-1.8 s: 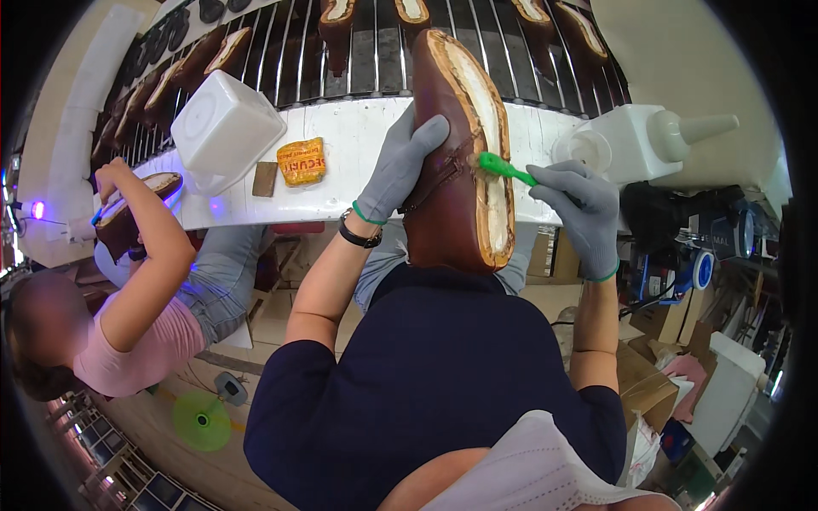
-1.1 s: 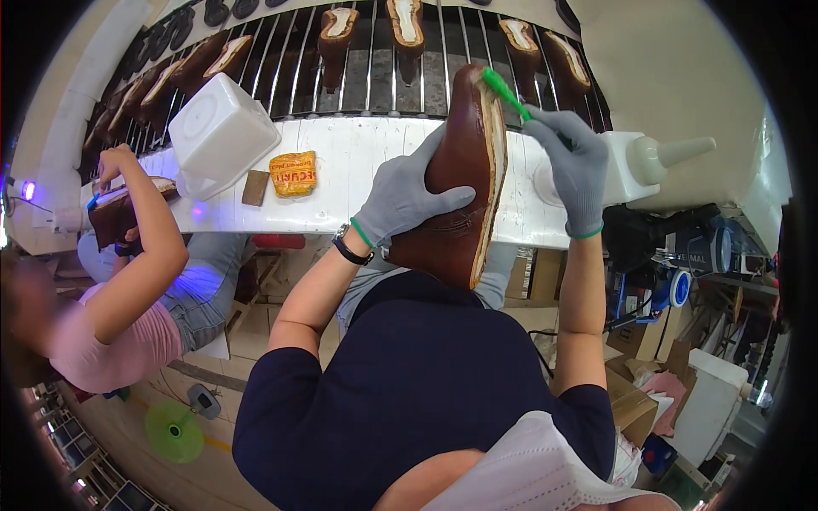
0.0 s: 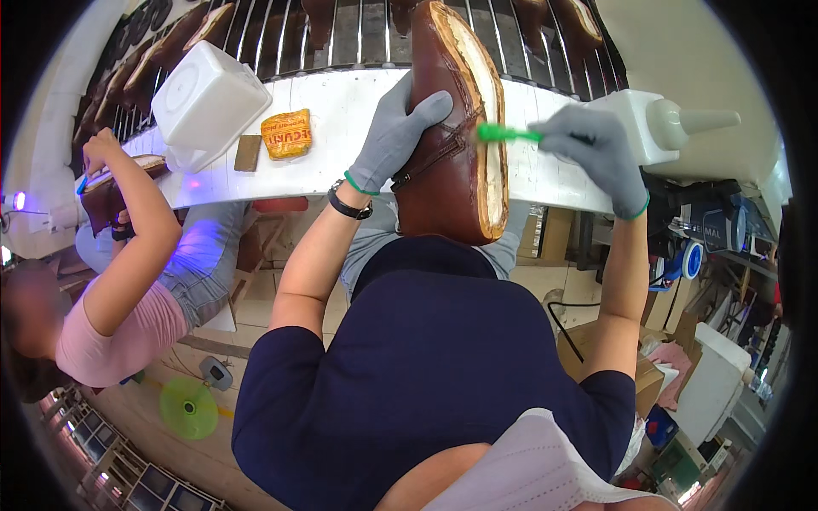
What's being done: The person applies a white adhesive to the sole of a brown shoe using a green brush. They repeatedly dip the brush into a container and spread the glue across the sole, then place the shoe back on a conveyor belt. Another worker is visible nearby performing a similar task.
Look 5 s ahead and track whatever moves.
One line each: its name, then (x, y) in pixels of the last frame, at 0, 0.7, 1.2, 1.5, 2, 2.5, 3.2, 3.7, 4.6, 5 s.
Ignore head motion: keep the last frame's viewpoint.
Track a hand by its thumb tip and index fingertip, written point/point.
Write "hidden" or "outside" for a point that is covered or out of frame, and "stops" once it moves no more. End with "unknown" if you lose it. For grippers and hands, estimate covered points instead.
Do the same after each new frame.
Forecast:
green brush: (514, 134) (525, 195) (519, 174) (517, 173) (524, 187) (540, 170) (525, 168) (575, 195) (525, 174) (550, 145)
brown leather ankle boot: (455, 134) (464, 166) (467, 201) (469, 213) (472, 208) (468, 187) (459, 187) (420, 119) (392, 105) (411, 32)
left hand: (447, 96)/(447, 78) (460, 96)/(475, 115) (528, 207)/(516, 173) (530, 247)/(536, 220) (511, 229)/(531, 189) (482, 123)/(490, 144) (480, 126)/(488, 142) (431, 133)/(403, 71) (400, 154)/(397, 125) (425, 58)/(424, 41)
right hand: (542, 146)/(535, 135) (551, 196)/(538, 177) (541, 175)/(524, 158) (538, 174)/(523, 157) (548, 191)/(537, 169) (559, 182)/(547, 164) (553, 183)/(545, 168) (570, 206)/(561, 204) (530, 187)/(523, 191) (546, 161)/(536, 155)

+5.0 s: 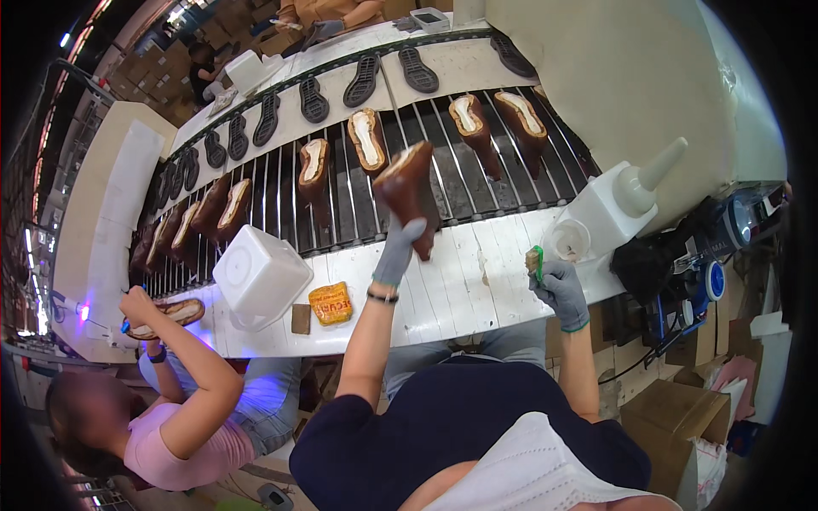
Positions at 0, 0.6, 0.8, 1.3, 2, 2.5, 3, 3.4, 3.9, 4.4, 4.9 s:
green brush: (538, 264) (538, 131) (541, 123) (581, 100) (578, 245) (576, 245) (576, 243) (484, 331) (490, 285) (495, 235) (492, 293)
brown leather ankle boot: (408, 194) (415, 145) stops
brown leather ankle boot: (523, 125) (523, 125) (520, 119) (542, 136) (402, 299) (405, 316) (435, 321) (449, 320) stops
left hand: (421, 225)/(418, 204) (438, 221)/(417, 197) (445, 242)/(434, 217) (465, 232)/(457, 211) (440, 298)/(413, 277) (440, 324)/(416, 306) (458, 323)/(431, 303) (469, 319)/(439, 306) (465, 320)/(441, 312) (465, 321)/(445, 312) (466, 317)/(445, 307)
right hand: (539, 279)/(529, 278) (519, 144)/(533, 146) (519, 135)/(544, 140) (558, 117)/(570, 124) (584, 256)/(591, 259) (586, 258)/(593, 257) (580, 251)/(568, 244) (500, 339)/(490, 323) (504, 301)/(501, 290) (510, 252)/(511, 243) (508, 306)/(505, 301)

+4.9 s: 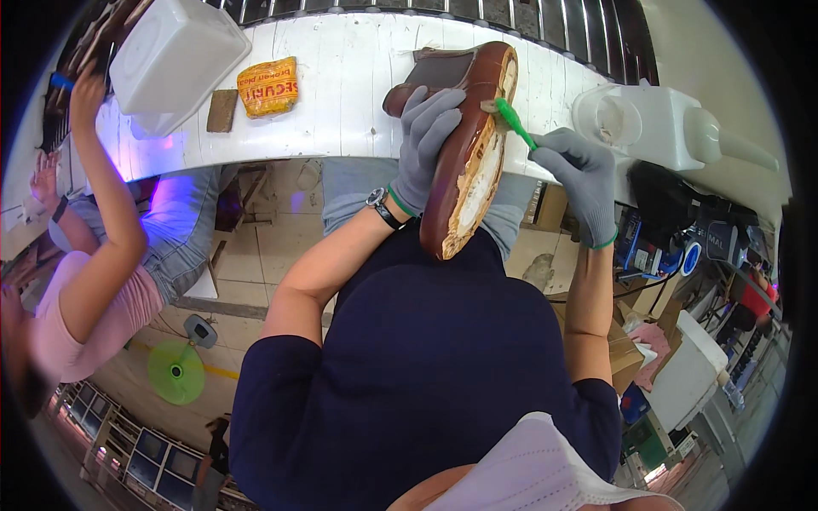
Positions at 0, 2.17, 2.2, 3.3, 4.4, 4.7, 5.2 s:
green brush: (518, 126) (550, 77) (557, 60) (601, 129) (561, 161) (560, 101) (561, 34)
brown leather ankle boot: (465, 147) (500, 59) (502, 60) (388, 96) (483, 108) (493, 109) (495, 115)
left hand: (472, 143)/(456, 117) (463, 94)/(522, 63) (461, 92)/(523, 60) (353, 67)/(396, 66) (454, 32)/(466, 30) (488, 57)/(478, 31) (510, 109)/(481, 43)
right hand: (534, 154)/(530, 145) (601, 81)/(594, 59) (604, 81)/(595, 58) (610, 149)/(611, 150) (588, 181)/(583, 156) (590, 135)/(586, 115) (593, 69)/(584, 51)

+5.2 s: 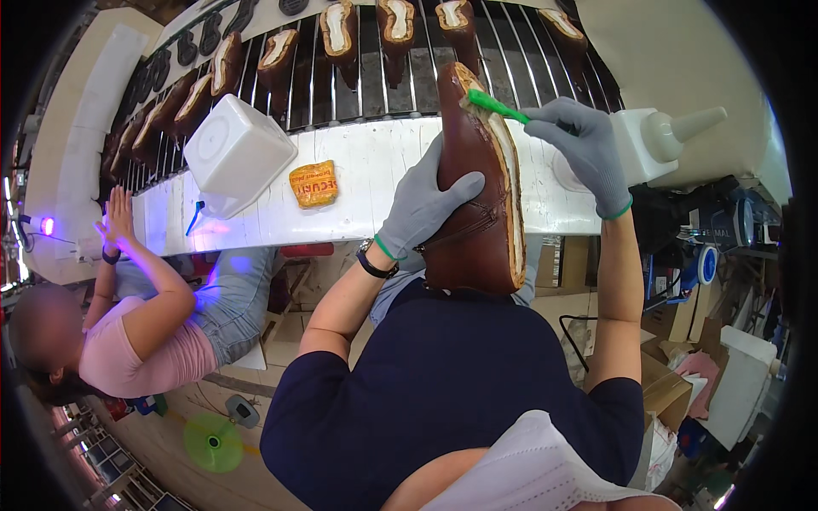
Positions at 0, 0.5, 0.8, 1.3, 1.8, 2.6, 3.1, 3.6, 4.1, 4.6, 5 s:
green brush: (505, 110) (501, 115) (516, 166) (508, 155) (534, 222) (520, 207) (524, 202) (524, 202) (535, 216) (523, 211) (510, 194)
brown leather ankle boot: (476, 185) (471, 189) (469, 187) (463, 177) (462, 187) (466, 236) (463, 245) (467, 225) (467, 225) (466, 216) (461, 214)
left hand: (480, 177)/(459, 134) (467, 170)/(460, 136) (454, 156)/(452, 133) (442, 141)/(443, 124) (440, 132)/(454, 135) (529, 240)/(521, 202) (525, 243)/(533, 217) (514, 223)/(523, 186) (487, 216)/(494, 183) (470, 169)/(475, 159) (456, 155)/(476, 169)
right hand: (533, 128)/(525, 116) (535, 123)/(529, 117) (543, 170)/(536, 156) (543, 166)/(539, 160) (557, 222)/(550, 206) (543, 203)/(528, 187) (546, 196)/(533, 182) (552, 205)/(541, 185) (562, 221)/(551, 199) (557, 217)/(547, 200) (543, 203)/(538, 191)

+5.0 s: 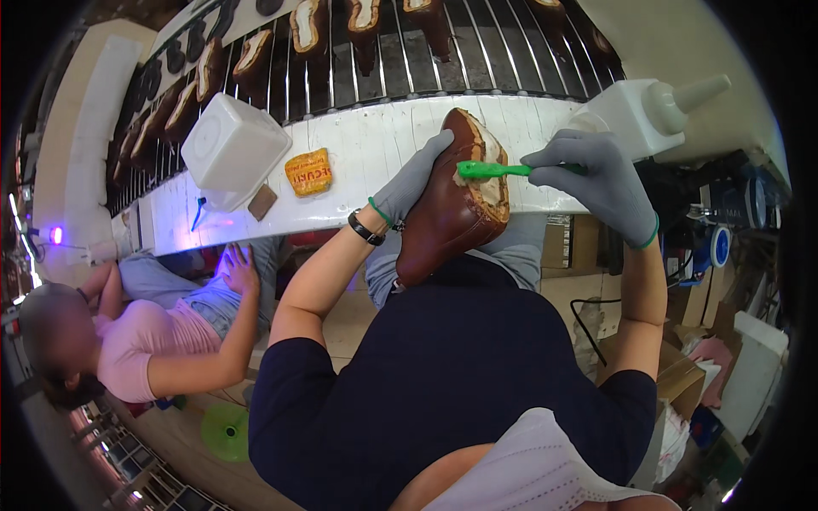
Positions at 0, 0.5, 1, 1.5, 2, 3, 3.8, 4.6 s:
green brush: (501, 170) (586, 150) (604, 165) stops
brown leather ankle boot: (456, 194) (446, 141) (395, 122) (469, 122) (505, 19) (473, 13) stops
left hand: (448, 134)/(471, 148) (411, 100)/(465, 109) (412, 111)/(442, 104) (412, 96)/(438, 90) (448, 147)/(425, 107) (463, 167)/(452, 131) unknown
right hand: (536, 178)/(531, 166) (599, 159)/(599, 162) (517, 186)/(527, 141) (452, 197)/(474, 167) (491, 56)/(511, 48) (435, 94)/(450, 64) (408, 166)/(405, 160) (393, 151)/(399, 140)

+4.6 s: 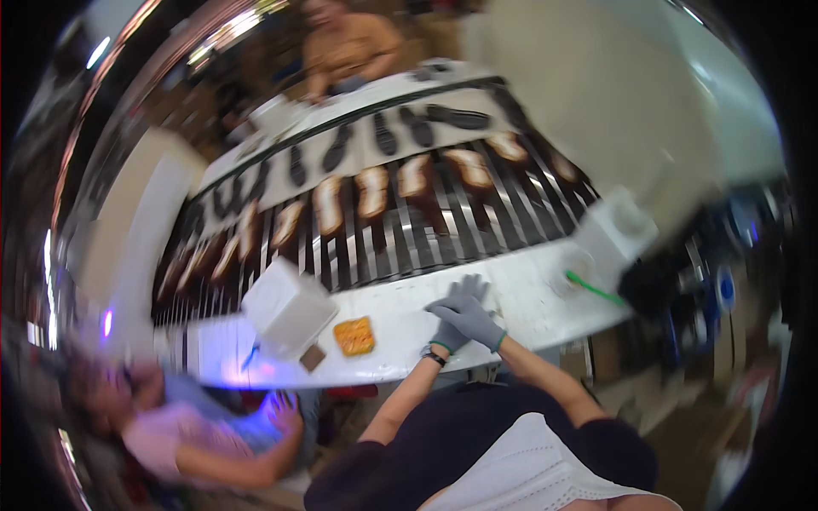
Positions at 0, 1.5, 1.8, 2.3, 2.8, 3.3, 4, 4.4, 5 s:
right hand: (425, 316)/(429, 306) (667, 282)/(672, 276) (670, 282)/(670, 275) (670, 281)/(676, 275) (653, 271)/(675, 247) (421, 350)/(419, 335) (416, 353)/(414, 341) (417, 352)/(418, 346) (426, 352)/(423, 349)

